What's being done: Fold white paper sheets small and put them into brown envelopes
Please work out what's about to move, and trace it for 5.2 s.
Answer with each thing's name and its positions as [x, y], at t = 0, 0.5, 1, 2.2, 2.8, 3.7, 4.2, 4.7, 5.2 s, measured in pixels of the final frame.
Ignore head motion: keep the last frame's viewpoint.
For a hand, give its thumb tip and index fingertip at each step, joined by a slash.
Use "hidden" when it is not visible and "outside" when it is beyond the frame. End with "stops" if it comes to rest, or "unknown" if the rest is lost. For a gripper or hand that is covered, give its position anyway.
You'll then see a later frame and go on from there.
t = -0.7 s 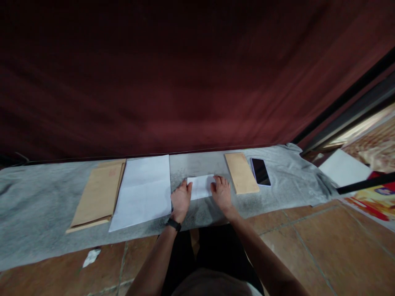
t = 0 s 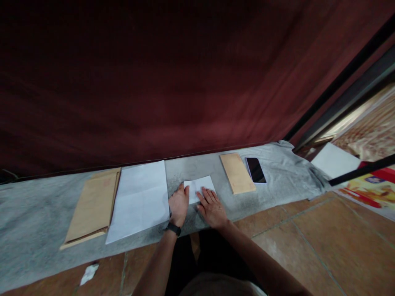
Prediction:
folded white paper sheet: [199, 189] [198, 189] [198, 188] [195, 178] [200, 190] stops
left hand: [187, 188]/[183, 189] [187, 189]/[181, 189] [205, 207]/[201, 193] [192, 184]/[197, 186] [187, 200]/[183, 193] [206, 199]/[201, 188] [196, 200]/[192, 188] [191, 202]/[185, 190] [201, 207]/[200, 194]
right hand: [198, 207]/[196, 194] [197, 208]/[197, 194] [203, 205]/[200, 192] [212, 184]/[211, 180] [212, 192]/[212, 186] [207, 201]/[201, 189] [202, 200]/[199, 190] [206, 199]/[206, 186] [206, 204]/[203, 191]

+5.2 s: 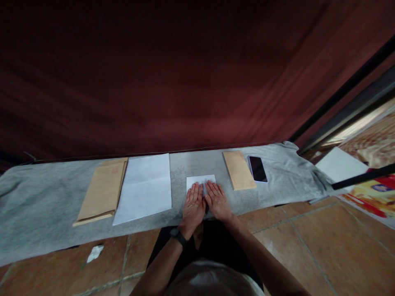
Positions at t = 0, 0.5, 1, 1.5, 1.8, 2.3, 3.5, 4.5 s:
left hand: [202, 200]/[201, 187] [195, 202]/[193, 188] [198, 190]/[195, 179] [190, 186]/[188, 176] [189, 187]/[190, 178] [193, 195]/[196, 191] [185, 191]/[181, 189] [200, 193]/[201, 182]
right hand: [206, 197]/[204, 185] [208, 201]/[209, 186] [208, 201]/[209, 187] [208, 201]/[209, 187] [208, 201]/[209, 187] [208, 201]/[209, 187] [216, 185]/[215, 184] [203, 198]/[202, 186]

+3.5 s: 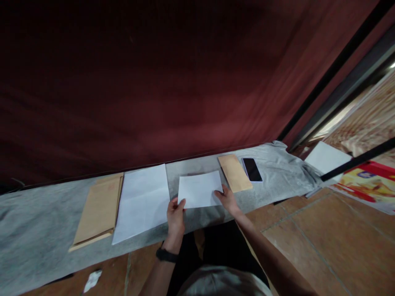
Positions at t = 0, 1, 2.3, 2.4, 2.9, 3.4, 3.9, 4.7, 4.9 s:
left hand: [185, 200]/[180, 198] [199, 200]/[200, 189] [200, 196]/[200, 184] [199, 196]/[200, 184] [195, 195]/[189, 184] [195, 198]/[191, 188] [203, 213]/[204, 201] [211, 207]/[209, 195] [208, 195]/[205, 184]
right hand: [214, 190]/[213, 189] [203, 204]/[201, 193] [203, 192]/[201, 184] [201, 193]/[200, 184] [207, 191]/[210, 180] [208, 191]/[210, 180] [205, 198]/[204, 187] [216, 208]/[215, 195] unknown

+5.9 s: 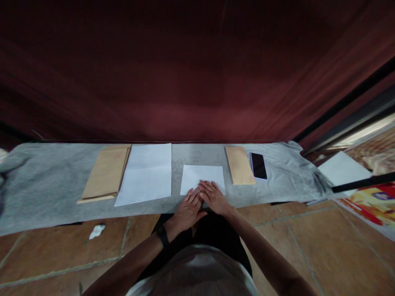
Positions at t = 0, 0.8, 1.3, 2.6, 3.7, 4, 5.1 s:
left hand: [207, 213]/[205, 196] [207, 216]/[207, 197] [204, 213]/[200, 193] [193, 182]/[187, 170] [181, 189]/[178, 181] [201, 192]/[194, 182] unknown
right hand: [203, 195]/[198, 186] [208, 197]/[206, 186] [214, 200]/[215, 187] [221, 183]/[222, 181] [215, 197]/[210, 192] [213, 194]/[207, 185] [208, 191]/[207, 181]

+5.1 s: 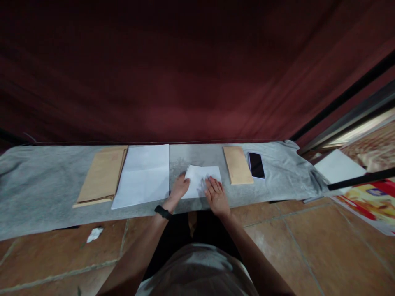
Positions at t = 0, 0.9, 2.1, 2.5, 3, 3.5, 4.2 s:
right hand: [207, 192]/[206, 181] [212, 191]/[215, 179] [210, 181]/[211, 170] [208, 180]/[211, 170] [200, 180]/[201, 171] [207, 182]/[210, 171] [209, 183]/[211, 172]

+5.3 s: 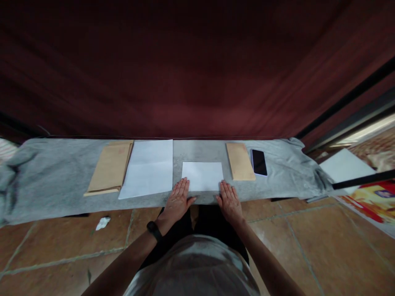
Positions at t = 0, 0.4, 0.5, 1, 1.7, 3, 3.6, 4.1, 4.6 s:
left hand: [194, 198]/[189, 183] [187, 182]/[183, 174] [187, 179]/[182, 172] [187, 183]/[182, 184] [202, 206]/[205, 199] [191, 173]/[189, 175] [191, 168]/[188, 167] stops
right hand: [217, 197]/[219, 184] [217, 196]/[220, 184] [217, 196]/[220, 184] [210, 196]/[210, 182] [220, 199]/[208, 192] [214, 177]/[215, 179] [214, 170]/[217, 172] [214, 169]/[215, 169] [201, 184]/[201, 172]

